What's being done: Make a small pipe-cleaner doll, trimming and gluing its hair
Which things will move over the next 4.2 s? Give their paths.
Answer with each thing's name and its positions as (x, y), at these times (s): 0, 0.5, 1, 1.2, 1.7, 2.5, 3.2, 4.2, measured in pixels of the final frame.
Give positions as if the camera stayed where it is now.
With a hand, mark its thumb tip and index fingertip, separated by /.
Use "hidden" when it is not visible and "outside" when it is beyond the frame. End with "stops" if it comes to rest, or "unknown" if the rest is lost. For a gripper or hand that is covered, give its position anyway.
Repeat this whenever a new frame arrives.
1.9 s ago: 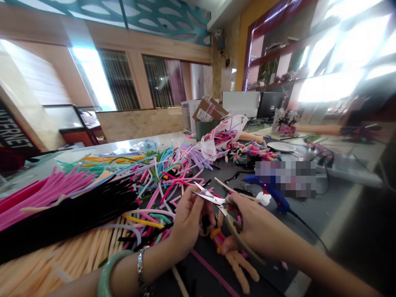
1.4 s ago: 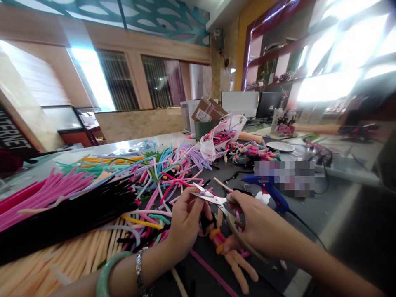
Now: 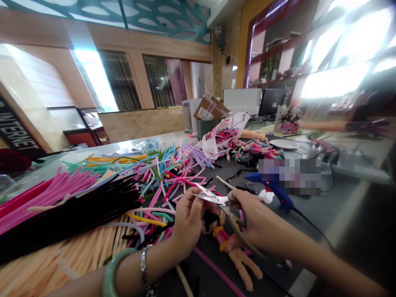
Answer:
small printed paper cutout: (203, 193) (202, 193) (203, 193) (203, 195) (204, 199) (206, 199) (208, 201) (210, 199)
left hand: (204, 193)/(207, 199) (203, 190)/(204, 198) (204, 193)/(204, 199) (204, 195)/(204, 200) (206, 199)/(206, 203) (207, 200)/(206, 205) (209, 200)/(208, 207) (209, 197)/(208, 205)
right hand: (226, 244)/(229, 209) (221, 244)/(228, 212) (226, 232)/(225, 212) (229, 228)/(226, 215) (230, 229)/(229, 216) (228, 228)/(228, 215) (217, 246)/(227, 216) (223, 231)/(230, 216)

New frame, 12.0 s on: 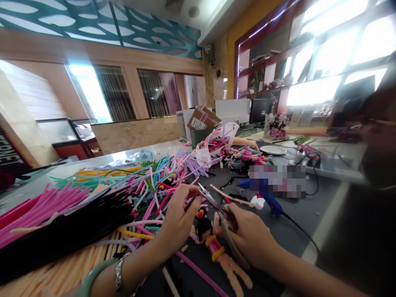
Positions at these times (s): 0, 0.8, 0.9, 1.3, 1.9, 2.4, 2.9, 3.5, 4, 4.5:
small printed paper cutout: (201, 194) (205, 203) (205, 204) (200, 212) (203, 202) (202, 203) (201, 206) (196, 202) (196, 201) (199, 198)
left hand: (199, 196)/(202, 195) (205, 203)/(203, 206) (205, 203)/(203, 207) (210, 211)/(211, 213) (201, 204)/(202, 206) (201, 206)/(202, 211) (199, 202)/(201, 209) (198, 202)/(198, 205) (197, 202)/(198, 209) (197, 199)/(200, 201)
right hand: (219, 224)/(227, 224) (218, 231)/(222, 217) (218, 231)/(222, 217) (219, 230)/(223, 217) (219, 230)/(223, 216) (222, 226)/(223, 217) (220, 226)/(225, 213) (225, 225)/(224, 216) (230, 226)/(225, 215) (226, 225)/(226, 218)

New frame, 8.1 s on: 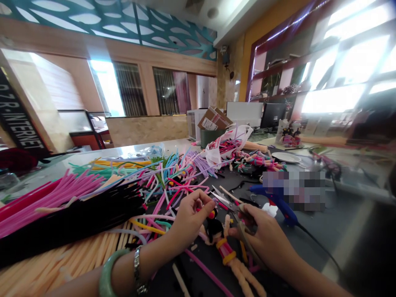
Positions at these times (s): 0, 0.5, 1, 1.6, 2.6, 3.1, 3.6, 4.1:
metal scissors: (235, 210) (234, 211) (232, 213) (234, 214) (232, 214) (233, 211) (240, 204) (233, 212)
right hand: (231, 225)/(243, 224) (231, 227)/(243, 225) (233, 228)/(240, 225) (234, 229)/(240, 226) (232, 230)/(243, 229) (234, 224)/(250, 230) (235, 226)/(242, 216) (234, 231)/(239, 222)

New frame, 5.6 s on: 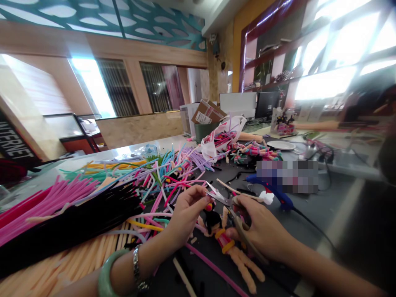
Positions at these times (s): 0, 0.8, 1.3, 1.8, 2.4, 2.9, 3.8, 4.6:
right hand: (230, 226)/(234, 213) (227, 224)/(239, 219) (225, 225)/(239, 219) (227, 226)/(239, 219) (229, 223)/(236, 209) (229, 225)/(236, 213) (228, 220)/(239, 209) (230, 223)/(242, 219)

